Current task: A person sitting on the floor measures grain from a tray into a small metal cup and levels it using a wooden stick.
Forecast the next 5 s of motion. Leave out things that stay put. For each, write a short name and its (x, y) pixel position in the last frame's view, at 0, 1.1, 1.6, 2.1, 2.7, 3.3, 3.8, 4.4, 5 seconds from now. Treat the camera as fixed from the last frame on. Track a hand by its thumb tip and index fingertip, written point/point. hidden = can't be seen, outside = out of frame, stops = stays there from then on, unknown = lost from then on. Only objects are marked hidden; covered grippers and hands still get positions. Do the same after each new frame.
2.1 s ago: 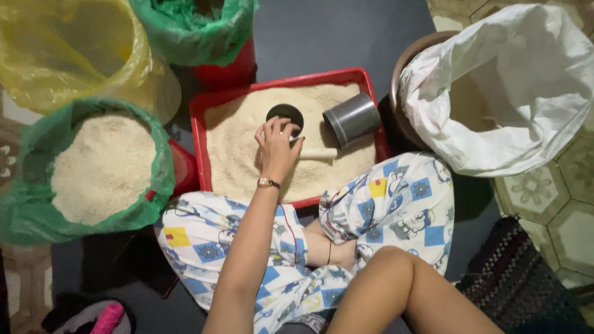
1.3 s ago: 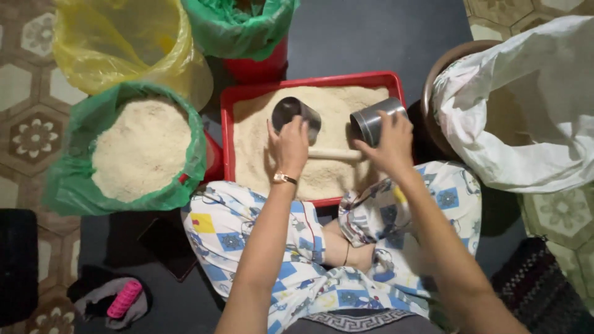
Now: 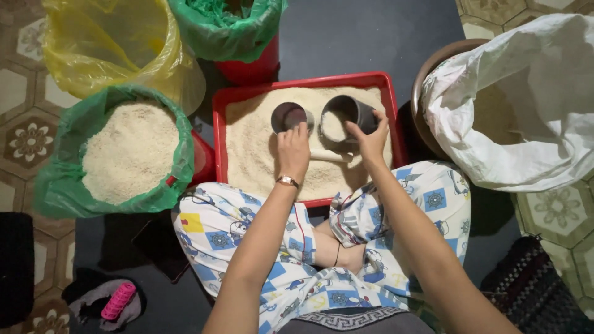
small shiny metal cup: (291, 120) (300, 123) (300, 123) (300, 123) (300, 123) (298, 125) (255, 106) (87, 126) (195, 95)
large gray scooping cup: (348, 120) (338, 82) (350, 94) (359, 121) (361, 121) (361, 123) (365, 123) (362, 124) (359, 127)
pale wooden leveling stick: (324, 156) (324, 156) (311, 131) (296, 104) (310, 134) (309, 156) stops
left hand: (308, 131)/(305, 127) (324, 156)/(322, 157) (319, 156)/(318, 151) (295, 120)/(291, 105) (301, 148)/(304, 132) (318, 142)/(288, 106) (278, 112)/(230, 92) (60, 163)/(83, 131) (181, 110)/(180, 109)
right hand: (342, 125)/(372, 109) (319, 117)/(343, 79) (337, 106)/(374, 79) (366, 117)/(386, 119) (370, 118)/(387, 121) (371, 119)/(387, 122) (374, 119)/(390, 122) (372, 121)/(387, 123) (367, 122)/(386, 123)

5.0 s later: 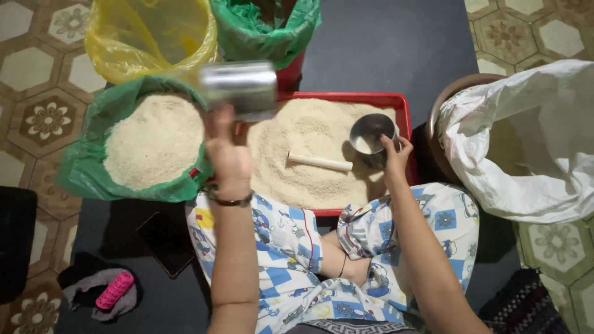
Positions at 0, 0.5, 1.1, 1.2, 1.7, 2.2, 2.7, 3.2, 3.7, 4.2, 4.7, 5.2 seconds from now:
small shiny metal cup: (239, 90) (302, 118) (325, 123) (319, 115) (332, 129) (332, 129) (332, 129) (332, 129) (332, 129) (332, 129) (330, 131) (311, 116)
large gray scooping cup: (374, 138) (382, 125) (367, 133) (369, 131) (385, 113) (375, 94) (376, 89) (385, 116) (386, 130) stops
pale wooden leveling stick: (319, 161) (319, 161) (319, 161) (319, 161) (319, 161) (322, 165) (325, 168) (327, 165) (336, 111) (337, 142) (335, 162) (335, 162)
left hand: (221, 103)/(215, 102) (309, 120)/(305, 120) (333, 134)/(329, 131) (329, 129)/(326, 127) (337, 144)/(338, 142) (322, 153)/(323, 140) (308, 164)/(309, 160) (317, 170)/(313, 159) (327, 122)/(325, 112) (326, 151)/(323, 139) (346, 149)/(318, 111) (334, 125)/(290, 101)
right hand: (384, 135)/(401, 138) (357, 137)/(390, 121) (358, 137)/(386, 126) (364, 135)/(393, 127) (367, 124)/(407, 105) (353, 121)/(385, 91) (352, 119)/(387, 88) (372, 124)/(410, 105) (364, 141)/(395, 123) stops

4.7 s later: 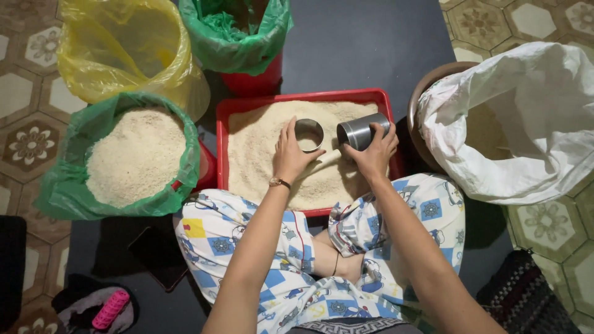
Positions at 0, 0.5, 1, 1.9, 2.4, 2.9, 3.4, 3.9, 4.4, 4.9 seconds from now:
small shiny metal cup: (307, 136) (286, 123) (161, 112) (223, 106) (276, 130) (289, 133) (301, 129) (303, 135) stops
large gray scooping cup: (363, 133) (364, 134) (364, 136) (362, 135) (359, 112) (341, 135) (357, 126) (353, 104) (344, 88) (351, 97)
left hand: (327, 153)/(296, 117) (311, 130)/(267, 109) (117, 124)/(145, 105) (191, 116)/(201, 111) (292, 127)/(284, 127) (293, 130)/(292, 132) (312, 141)/(314, 135) (314, 153)/(310, 141) (300, 170)/(299, 166) (306, 164)/(306, 162)
right hand: (344, 145)/(372, 125) (344, 146)/(372, 125) (343, 147)/(371, 127) (341, 148)/(366, 126) (335, 126)/(362, 107) (331, 138)/(356, 117) (356, 125)/(380, 115) (335, 125)/(367, 91) (325, 120)/(346, 80) (340, 128)/(350, 90)

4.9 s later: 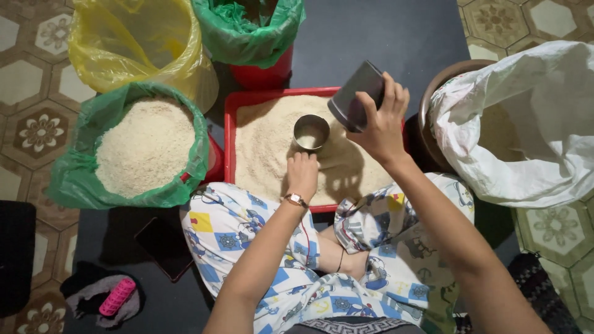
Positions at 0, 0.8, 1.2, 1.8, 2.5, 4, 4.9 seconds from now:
small shiny metal cup: (311, 134) (311, 134) (311, 134) (314, 135) (284, 112) (239, 91) (308, 141)
large gray scooping cup: (359, 96) (373, 132) (373, 130) (373, 132) (375, 135) (370, 134) (361, 129)
pale wooden leveling stick: (325, 162) (313, 111) (326, 151) (318, 169) stops
left hand: (311, 164)/(311, 161) (302, 124)/(306, 109) (311, 159)/(317, 148) (328, 157)/(303, 116) (301, 115)/(257, 95) (229, 101)/(222, 103) (322, 147)/(316, 138)
right hand: (347, 128)/(358, 90) (358, 152)/(379, 119) (358, 150)/(379, 120) (357, 151)/(378, 122) (358, 150)/(381, 124) (354, 154)/(377, 123) (344, 149)/(367, 122)

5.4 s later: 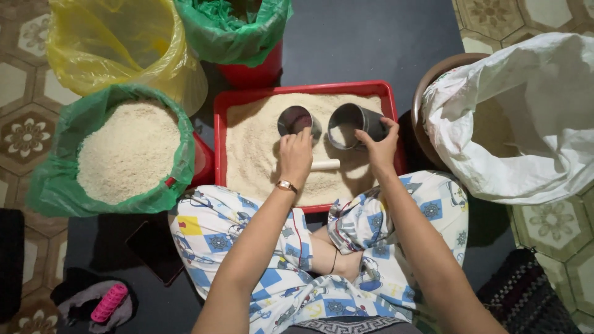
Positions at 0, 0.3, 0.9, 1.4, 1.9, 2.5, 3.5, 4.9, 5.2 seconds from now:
small shiny metal cup: (299, 126) (314, 138) (310, 129) (310, 136) (310, 136) (310, 136) (311, 134) (224, 103) (154, 109)
large gray scooping cup: (355, 126) (364, 122) (356, 94) (349, 87) (372, 137) (369, 133) stops
pale wooden leveling stick: (315, 165) (315, 165) (315, 165) (319, 168) (326, 169) (298, 116) (312, 168) stops
left hand: (312, 137)/(309, 130) (325, 151)/(327, 147) (313, 150)/(316, 150) (307, 171)/(305, 168) (320, 172)/(321, 164) (299, 128)/(295, 113) (329, 150)/(317, 124) (225, 107)/(182, 97) (118, 132)/(138, 112)
right hand: (352, 131)/(381, 118) (362, 127)/(391, 116) (336, 128)/(366, 93) (340, 124)/(352, 93) (359, 162)/(372, 128) (356, 158)/(371, 127) stops

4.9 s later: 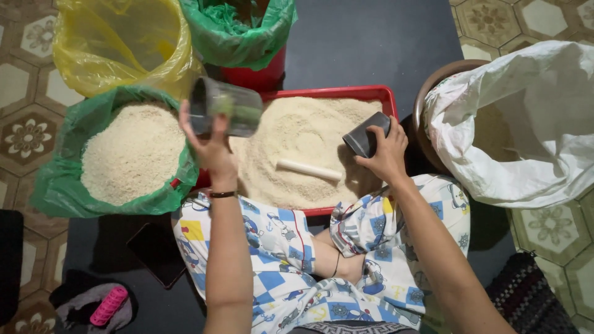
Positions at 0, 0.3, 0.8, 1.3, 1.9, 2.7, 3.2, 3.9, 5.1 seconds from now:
small shiny metal cup: (226, 108) (156, 114) (121, 129) (126, 133) (268, 120) (299, 136) (308, 145) stops
large gray scooping cup: (368, 135) (368, 135) (368, 136) (368, 137) (368, 136) (367, 131) (356, 134) (358, 132) (347, 107)
left hand: (227, 112)/(184, 101) (122, 136)/(141, 116) (98, 165)/(109, 128) (101, 170)/(111, 126) (270, 127)/(260, 129) (318, 143)/(313, 139) (309, 141)/(309, 140) (326, 151)/(322, 154) (306, 173)/(297, 163)
right hand: (355, 159)/(369, 129) (355, 159)/(369, 129) (357, 160)/(369, 130) (356, 161)/(368, 130) (353, 158)/(369, 129) (345, 146)/(378, 117) (352, 136)/(383, 124) (355, 133)/(384, 127) (336, 137)/(351, 104)

